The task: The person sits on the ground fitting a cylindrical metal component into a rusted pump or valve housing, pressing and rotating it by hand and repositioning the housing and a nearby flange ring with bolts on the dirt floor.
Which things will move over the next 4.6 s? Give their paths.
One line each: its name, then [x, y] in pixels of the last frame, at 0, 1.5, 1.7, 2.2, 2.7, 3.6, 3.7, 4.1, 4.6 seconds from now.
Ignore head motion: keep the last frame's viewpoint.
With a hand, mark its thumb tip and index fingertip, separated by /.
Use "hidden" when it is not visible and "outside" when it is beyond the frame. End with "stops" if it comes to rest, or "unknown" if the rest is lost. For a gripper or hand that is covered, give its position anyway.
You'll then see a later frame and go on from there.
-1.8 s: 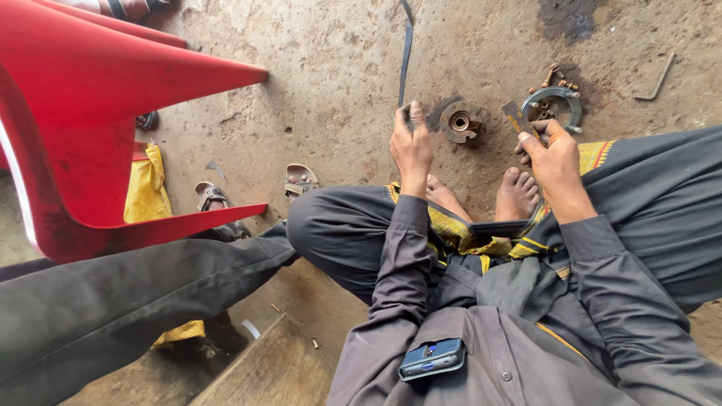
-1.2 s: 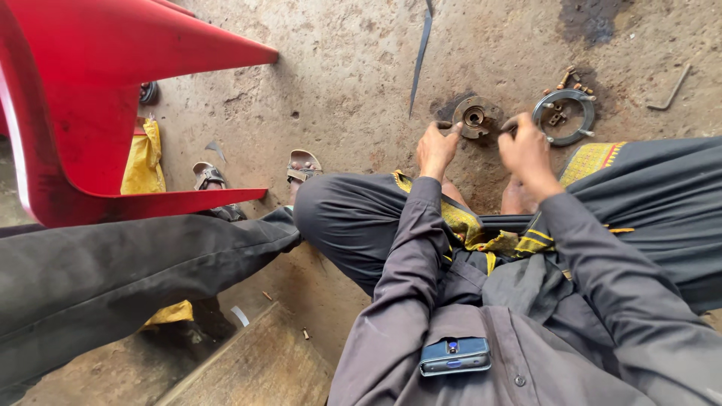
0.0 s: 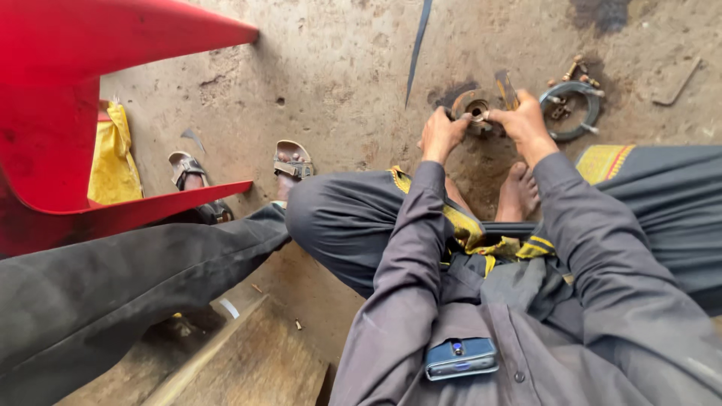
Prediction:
flat metal scraper: [509, 92] [493, 117] [493, 114] [494, 113] [497, 122] [503, 118] [504, 121] [500, 118] [500, 116]
left hand: [473, 115]/[451, 119] [466, 134]/[445, 91] [459, 132]/[446, 89] [466, 131]/[449, 88] [464, 131]/[449, 90] stops
right hand: [485, 112]/[496, 97] [491, 135]/[487, 111] [492, 135]/[487, 111] [490, 135]/[489, 105] [490, 144]/[492, 112] [511, 140]/[500, 114] stops

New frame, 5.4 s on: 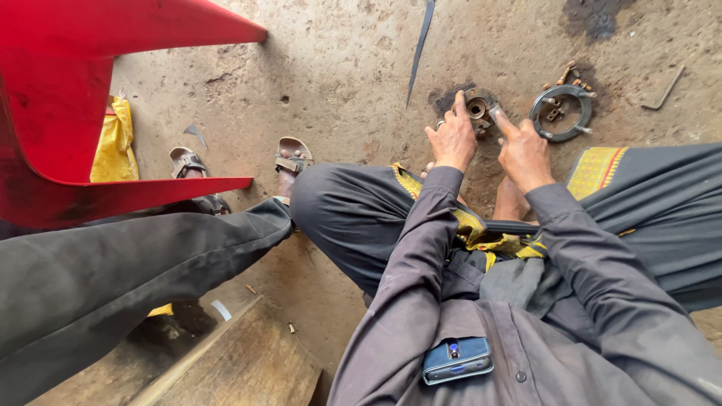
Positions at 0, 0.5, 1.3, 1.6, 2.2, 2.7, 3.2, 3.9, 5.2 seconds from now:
flat metal scraper: [501, 118] [500, 117] [502, 114] [502, 114] [504, 116] [505, 114] [517, 115] [502, 133] [501, 133]
left hand: [464, 128]/[456, 88] [466, 128]/[456, 89] [464, 131]/[455, 91] [464, 131]/[455, 91] [463, 132]/[455, 92] [464, 132]/[456, 93] [461, 129]/[460, 91] [463, 141]/[450, 101] [474, 140]/[452, 107]
right hand: [502, 139]/[496, 111] [497, 136]/[495, 105] [498, 135]/[497, 105] [498, 135]/[498, 105] [500, 135]/[500, 105] [502, 136]/[501, 106] [510, 132]/[511, 102] [497, 153]/[494, 125] [496, 150]/[495, 120]

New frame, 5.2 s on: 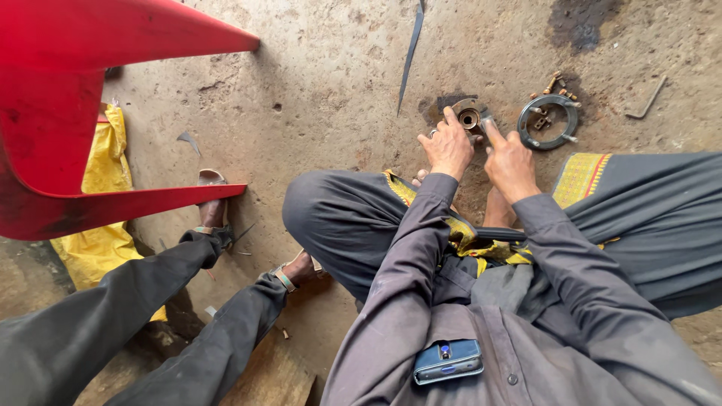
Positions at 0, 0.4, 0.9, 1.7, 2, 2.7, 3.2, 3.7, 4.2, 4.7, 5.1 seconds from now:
flat metal scraper: [492, 131] [489, 125] [490, 127] [494, 130] [495, 131] [494, 132] [497, 132] [499, 140] [489, 145] [487, 144] [487, 137]
right hand: [488, 148]/[486, 118] [486, 145]/[485, 115] [489, 148]/[486, 119] [493, 152]/[491, 122] [492, 150]/[490, 119] [491, 151]/[491, 120] [493, 147]/[493, 117] [495, 158]/[500, 127] [483, 163]/[483, 134] [481, 161]/[482, 132] [481, 154]/[484, 125]

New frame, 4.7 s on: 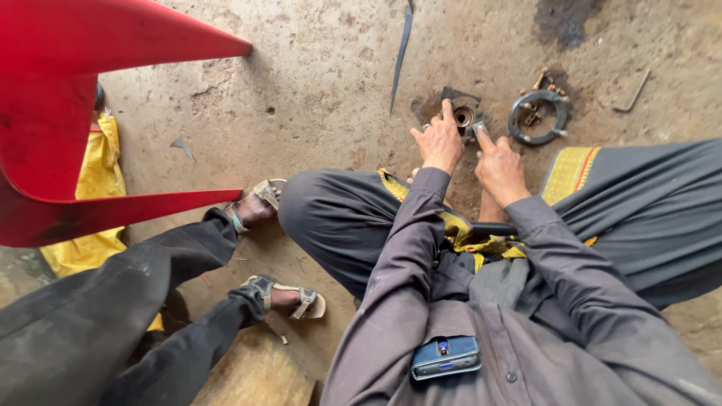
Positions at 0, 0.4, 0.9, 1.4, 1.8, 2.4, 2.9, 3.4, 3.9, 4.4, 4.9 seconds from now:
flat metal scraper: [483, 136] [483, 129] [481, 121] [485, 126] [488, 126] [491, 131] [491, 132] [490, 129] [487, 130] stops

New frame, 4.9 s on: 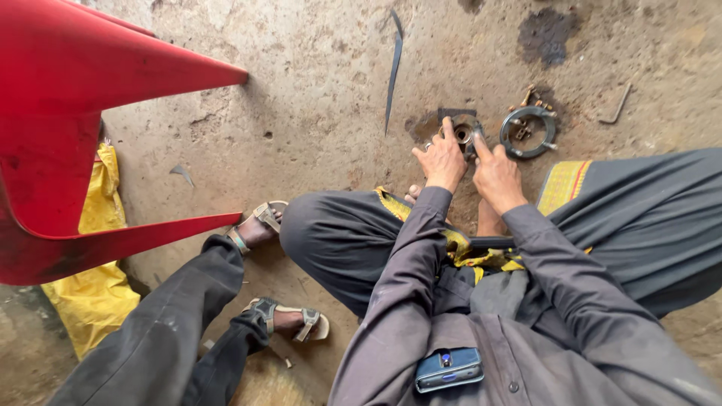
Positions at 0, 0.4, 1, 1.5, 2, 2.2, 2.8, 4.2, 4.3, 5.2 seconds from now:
flat metal scraper: [481, 145] [478, 139] [478, 137] [479, 136] [480, 139] [481, 143] [486, 148] [505, 142] [489, 157] [479, 153]
left hand: [459, 153]/[442, 112] [455, 151]/[441, 115] [454, 150]/[441, 115] [454, 150]/[442, 115] [456, 151]/[443, 115] [457, 153]/[443, 115] [458, 157]/[442, 116] [455, 155]/[441, 110] [467, 166]/[437, 116] [456, 157]/[439, 117]
right hand: [476, 160]/[474, 134] [476, 156]/[473, 129] [479, 155]/[473, 129] [480, 154]/[473, 127] [479, 155]/[474, 129] [480, 158]/[475, 131] [483, 166]/[480, 139] [489, 156]/[495, 128] [485, 172]/[487, 146] [476, 174]/[476, 147]

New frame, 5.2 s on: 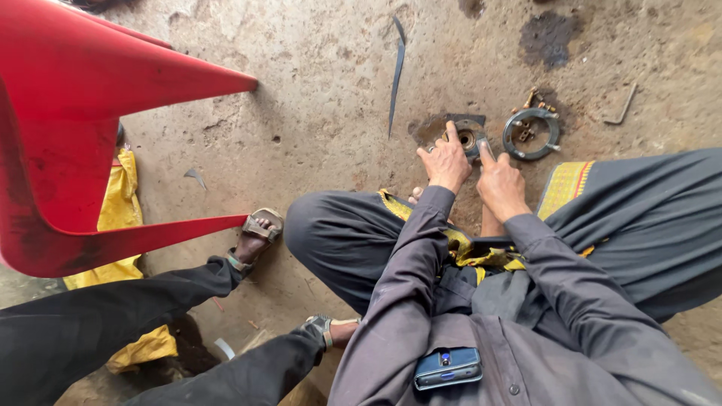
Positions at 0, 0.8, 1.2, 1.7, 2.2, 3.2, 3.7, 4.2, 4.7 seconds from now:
flat metal scraper: [485, 153] [488, 149] [490, 145] [489, 142] [490, 146] [498, 157] [493, 151] [492, 149] [504, 150]
right hand: [483, 174]/[482, 148] [484, 166]/[485, 140] [485, 163]/[486, 136] [486, 159]/[487, 134] [485, 162]/[485, 136] [492, 164]/[496, 140] [489, 166]/[489, 142] [487, 165]/[487, 140] [495, 164]/[498, 139]

